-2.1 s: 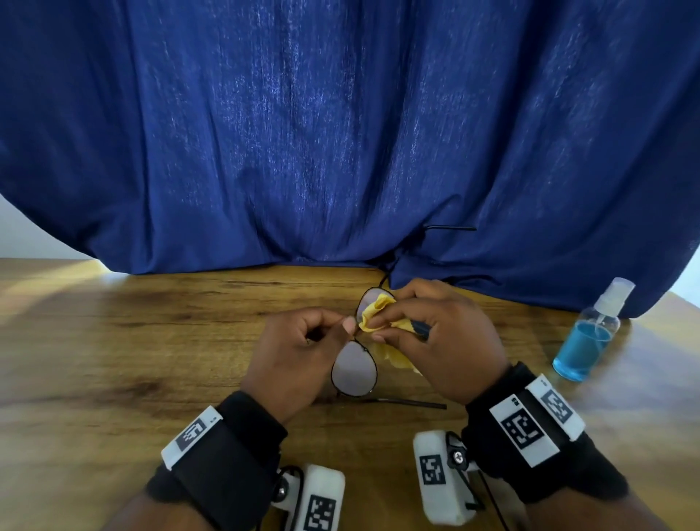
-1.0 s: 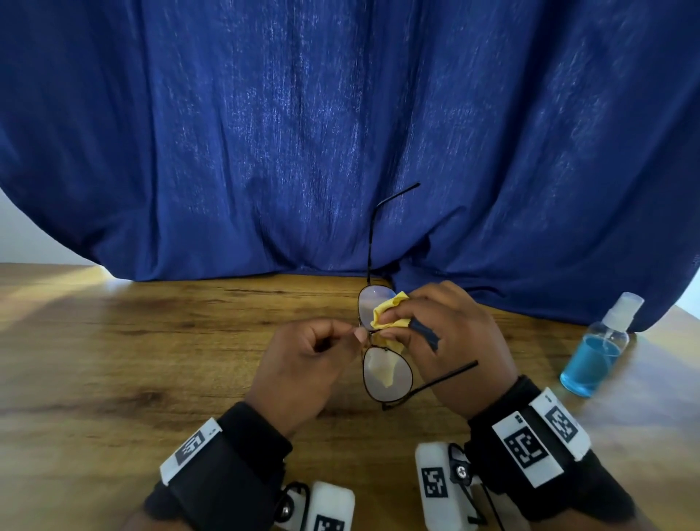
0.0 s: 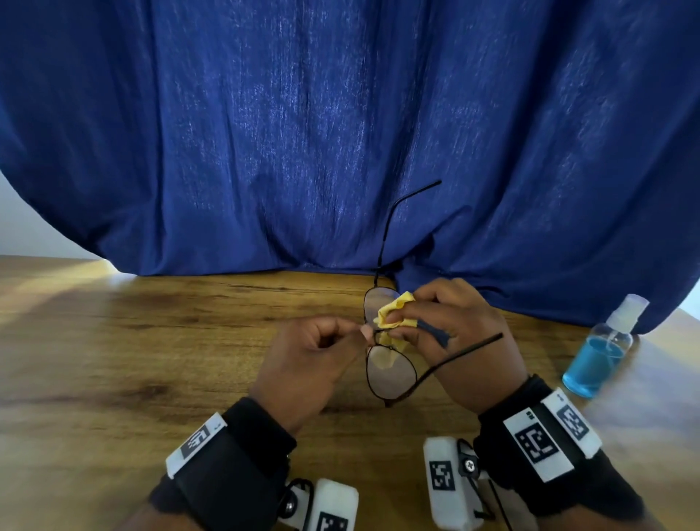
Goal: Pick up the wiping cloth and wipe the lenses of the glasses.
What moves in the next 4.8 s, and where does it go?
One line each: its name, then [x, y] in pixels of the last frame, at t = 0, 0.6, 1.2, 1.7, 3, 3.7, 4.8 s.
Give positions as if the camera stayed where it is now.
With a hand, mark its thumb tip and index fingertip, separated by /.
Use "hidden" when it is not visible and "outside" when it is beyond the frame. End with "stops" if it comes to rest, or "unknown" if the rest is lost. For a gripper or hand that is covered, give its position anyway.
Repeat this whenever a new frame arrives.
black wire-frame glasses: [382, 339] [374, 333] [391, 355] [390, 356] [382, 350] [382, 345] [380, 351]
yellow wiping cloth: [395, 315] [404, 317] [424, 338] [412, 341] [406, 321] [411, 341] [394, 331]
left hand: [367, 325]/[376, 337] [356, 318]/[366, 329] [380, 340]/[384, 353] [381, 342]/[387, 353] [371, 335]/[377, 346] stops
right hand: [392, 331]/[388, 317] [428, 302]/[411, 296] [407, 314]/[408, 313] [396, 321]/[400, 325] [408, 324]/[408, 332] [416, 314]/[410, 319] [409, 329]/[397, 327]

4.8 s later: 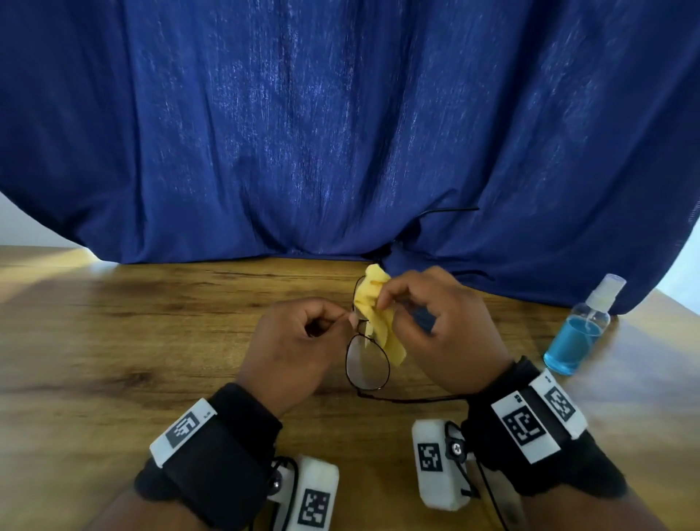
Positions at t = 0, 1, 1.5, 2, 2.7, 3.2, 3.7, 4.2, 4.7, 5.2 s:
black wire-frame glasses: [364, 333] [361, 334] [360, 334] [356, 316] [338, 294] [350, 303] [348, 304] [353, 307] [347, 304] [342, 304]
yellow wiping cloth: [377, 312] [370, 302] [370, 296] [383, 304] [349, 328] [350, 323] [362, 360] [373, 361] [373, 356] [353, 340]
left hand: [354, 314]/[360, 323] [349, 310]/[355, 323] [347, 311]/[355, 321] [344, 301]/[351, 311] [323, 282]/[326, 303] [336, 290]/[341, 310] [333, 291]/[334, 315] [340, 295]/[343, 321] [335, 292]/[340, 314] [332, 291]/[338, 315]
right hand: [393, 310]/[381, 308] [408, 314]/[383, 316] [403, 317]/[378, 331] [395, 303]/[400, 305] [357, 347]/[353, 337] [360, 331]/[359, 322] [348, 363]/[348, 355] [351, 342]/[350, 338] [353, 325]/[353, 316] [347, 351]/[361, 338]

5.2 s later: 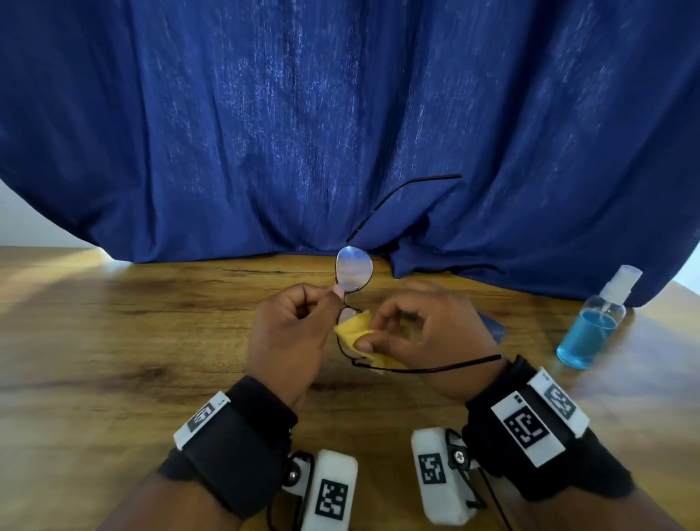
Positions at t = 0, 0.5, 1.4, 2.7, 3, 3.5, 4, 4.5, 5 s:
black wire-frame glasses: [351, 299] [366, 307] [357, 300] [358, 297] [356, 297] [341, 271] [305, 252] [328, 251] [332, 257]
yellow wiping cloth: [362, 335] [363, 345] [360, 340] [356, 343] [353, 344] [414, 279] [413, 290] [384, 289] [399, 274]
left hand: [341, 286]/[347, 310] [352, 292]/[358, 316] [342, 285]/[350, 304] [349, 293]/[350, 314] [345, 289]/[349, 311] [331, 271]/[330, 289] [296, 257]/[287, 278] [319, 270]/[304, 273] [327, 271]/[335, 272]
right hand: [356, 346]/[371, 333] [343, 355]/[390, 336] [350, 353]/[366, 339] [355, 355]/[364, 328] [360, 342]/[366, 336] [433, 279]/[440, 284] [447, 270]/[420, 278] [377, 312]/[375, 304] [390, 304]/[387, 298]

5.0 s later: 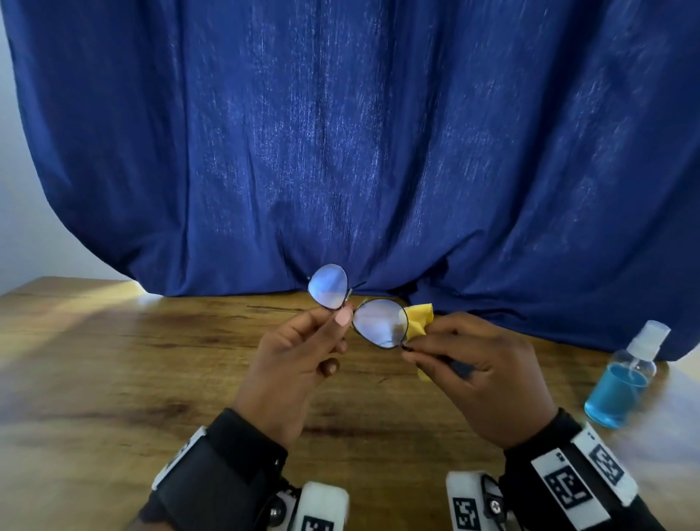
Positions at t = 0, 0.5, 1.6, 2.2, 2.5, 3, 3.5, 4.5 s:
black wire-frame glasses: [354, 304] [347, 305] [359, 321] [357, 321] [349, 316] [359, 320] [369, 329] [372, 328]
yellow wiping cloth: [419, 323] [425, 318] [409, 322] [402, 330] [403, 326] [399, 323] [401, 321] [411, 321]
left hand: [350, 319]/[357, 318] [344, 315]/[339, 336] [353, 328]/[353, 348] [352, 327]/[354, 341] [343, 321]/[345, 328] [354, 327]/[363, 337] [363, 334]/[369, 351] [370, 335]/[367, 363]
right hand: [410, 353]/[407, 346] [436, 328]/[447, 299] [407, 349]/[405, 338] [403, 356]/[399, 345] [407, 355]/[405, 342] [400, 353]/[396, 339] [397, 351]/[390, 340] [427, 323]/[428, 316]

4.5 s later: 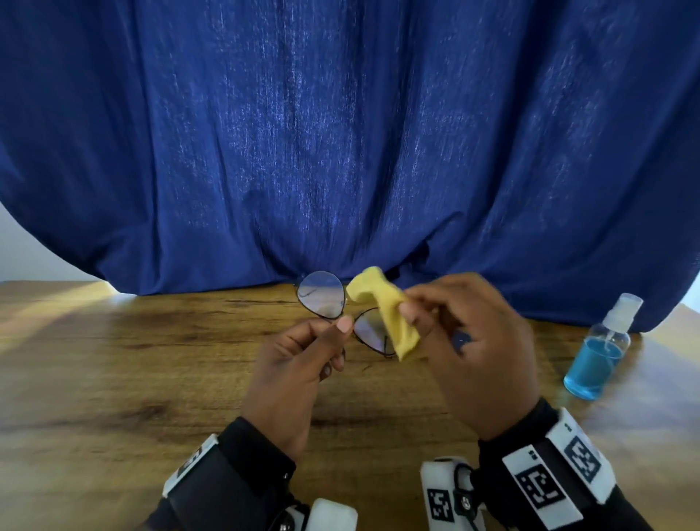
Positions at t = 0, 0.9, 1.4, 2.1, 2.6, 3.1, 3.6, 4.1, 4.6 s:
black wire-frame glasses: [349, 315] [345, 319] [380, 329] [370, 318] [374, 321] [361, 316] [353, 312] [359, 314] [375, 318]
yellow wiping cloth: [388, 307] [385, 346] [386, 376] [377, 366] [382, 376] [382, 351] [393, 357] [379, 360] [382, 361]
left hand: [347, 322]/[345, 352] [358, 335]/[356, 362] [375, 344]/[376, 358] [358, 335]/[367, 342] [361, 333]/[373, 338] [348, 328]/[361, 330] [345, 316]/[360, 326] [355, 324]/[363, 327] [363, 339]/[373, 341]
right hand: [404, 307]/[405, 300] [396, 318]/[395, 309] [374, 377]/[386, 373] [369, 357]/[365, 363] [359, 365]/[376, 361] [370, 356]/[381, 339] [381, 341]/[427, 357] [360, 366]/[377, 367] [351, 372]/[380, 363]

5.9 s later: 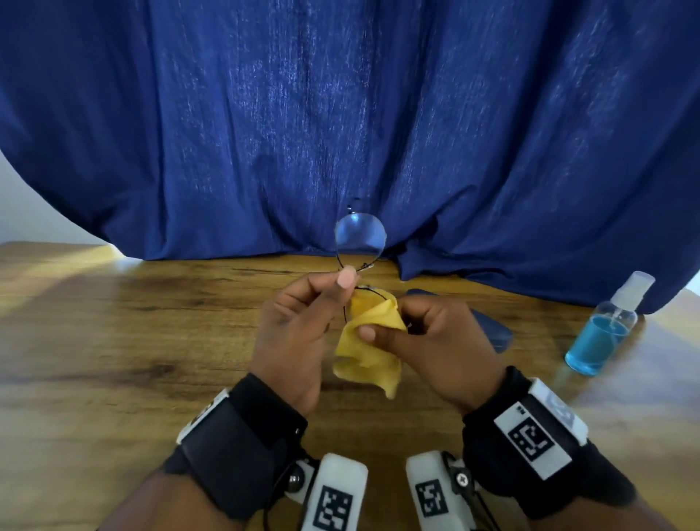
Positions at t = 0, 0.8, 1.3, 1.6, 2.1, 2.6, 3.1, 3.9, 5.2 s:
black wire-frame glasses: [362, 276] [366, 276] [352, 277] [352, 288] [327, 284] [312, 256] [335, 276] [348, 271] [365, 272]
yellow wiping cloth: [370, 343] [391, 324] [402, 349] [391, 341] [364, 314] [347, 300] [355, 340] [359, 342] [370, 342]
left hand: [347, 281]/[358, 288] [356, 283]/[363, 299] [342, 273]/[353, 296] [343, 286]/[361, 301] [319, 281]/[332, 287] [319, 282]/[337, 284] [329, 283]/[346, 293] [345, 285]/[354, 290] [355, 287]/[364, 301]
right hand: [365, 327]/[370, 326] [377, 319]/[383, 318] [368, 324]/[381, 315] [382, 298]/[386, 279] [352, 273]/[351, 263] [338, 221]/[350, 228] [357, 274]/[364, 307] [351, 319]/[355, 315] [351, 311]/[375, 319]

